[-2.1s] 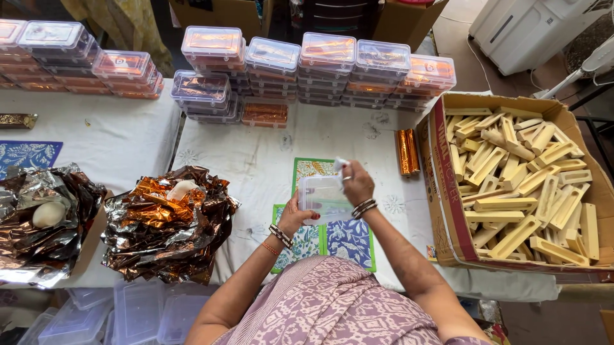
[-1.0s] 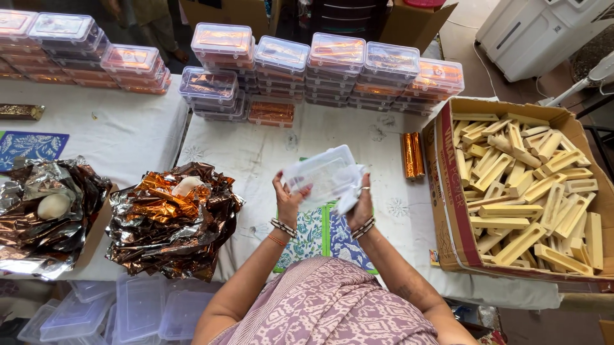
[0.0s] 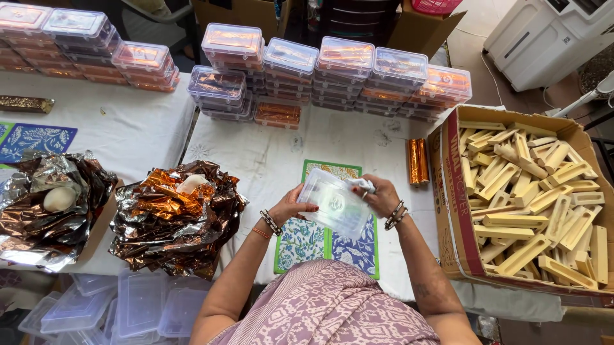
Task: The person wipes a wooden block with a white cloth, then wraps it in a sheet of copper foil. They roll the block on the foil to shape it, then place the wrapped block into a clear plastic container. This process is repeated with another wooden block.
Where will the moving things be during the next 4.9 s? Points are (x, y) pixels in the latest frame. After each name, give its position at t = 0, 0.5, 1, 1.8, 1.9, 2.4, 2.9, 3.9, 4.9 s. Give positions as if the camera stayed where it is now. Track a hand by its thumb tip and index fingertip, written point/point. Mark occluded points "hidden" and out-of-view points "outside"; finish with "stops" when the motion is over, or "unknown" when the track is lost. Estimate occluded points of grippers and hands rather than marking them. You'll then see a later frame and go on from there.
clear plastic container with hinged lid: (334, 203) (342, 193) (335, 192) (336, 190) (335, 183) (334, 197) (329, 163) (328, 187) (328, 201)
white cloth: (363, 186) (310, 184) (366, 178) (355, 171) (330, 198) (354, 164) (337, 204) (336, 161) (369, 228)
left hand: (317, 209)/(315, 189) (314, 207)/(315, 202) (323, 204)/(316, 188) (328, 202)/(323, 186) (323, 199)/(317, 183) (324, 207)/(318, 190) (320, 184)/(309, 171) (325, 198)/(321, 183) (312, 189)/(309, 182)
right hand: (353, 190)/(352, 185) (309, 201)/(308, 185) (367, 177)/(361, 176) (349, 179)/(355, 163) (321, 198)/(326, 178) (355, 161)/(357, 160) (350, 177)/(345, 175) (329, 180)/(333, 163) (352, 200)/(345, 200)

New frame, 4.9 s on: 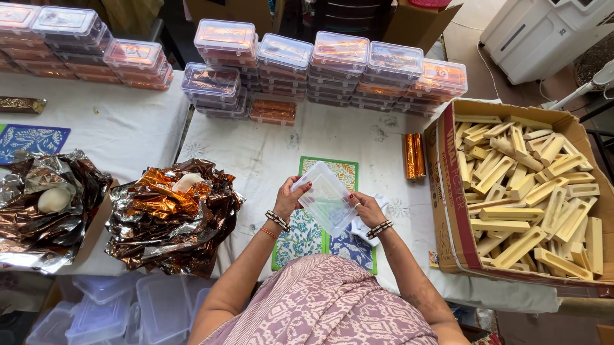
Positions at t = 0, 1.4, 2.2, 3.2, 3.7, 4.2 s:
clear plastic container with hinged lid: (325, 197) (327, 219) (328, 219) (325, 196) (325, 194) (339, 201)
left hand: (309, 185)/(306, 178) (327, 208)/(318, 194) (329, 213)/(320, 199) (298, 188)/(302, 183) (297, 190)/(285, 166) (309, 207)/(305, 174)
right hand: (349, 196)/(342, 196) (349, 201)/(345, 192) (347, 206)/(348, 205) (349, 213)/(356, 183) (349, 207)/(349, 195) (375, 187)/(373, 185)

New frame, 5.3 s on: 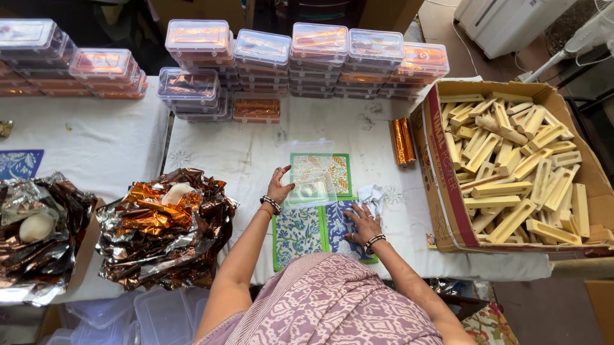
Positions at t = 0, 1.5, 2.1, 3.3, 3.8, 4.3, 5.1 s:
clear plastic container with hinged lid: (313, 182) (323, 164) stops
copper foil-wrapped block: (397, 142) (397, 142) (397, 142) (387, 142) (369, 146) (344, 184) (320, 179)
left hand: (295, 185)/(292, 164) (287, 204)/(276, 196) (288, 206)/(280, 198) (285, 205)/(278, 199) (286, 188)/(277, 179) (328, 187)/(329, 168) (306, 185)/(299, 178)
right hand: (345, 240)/(344, 211) (391, 181)/(392, 176) (397, 151)/(409, 144) (389, 162)/(400, 149) (389, 158)/(378, 157) (373, 183)/(357, 186) (342, 177)/(336, 173)

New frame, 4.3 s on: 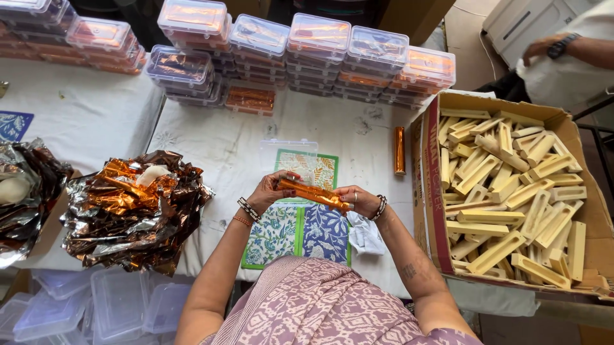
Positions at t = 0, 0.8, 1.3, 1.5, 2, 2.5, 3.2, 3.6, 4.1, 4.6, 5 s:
copper foil-wrapped block: (314, 194) (295, 184) (293, 193) stops
copper foil-wrapped block: (399, 150) (399, 150) (399, 150) (399, 150) (399, 150) (399, 150) (400, 148) (381, 154) (368, 154) (318, 177) (301, 173)
left hand: (294, 195)/(299, 175) (279, 188)/(274, 179) (267, 193)/(266, 186) (271, 193)/(268, 184) (276, 199)/(273, 192) (275, 200)/(274, 195) (264, 203)/(261, 190) (264, 201)/(260, 187) (265, 195)/(259, 181) (295, 180)/(293, 150) (282, 175)/(282, 170)
right hand: (343, 197)/(327, 197) (317, 186)/(313, 180) (313, 191)/(311, 185) (314, 190)/(312, 184) (317, 191)/(308, 186) (316, 182)/(314, 180) (395, 166)/(403, 156) (383, 174)/(389, 161) (379, 169)/(378, 164) (347, 181)/(331, 178) (334, 167)/(321, 170)

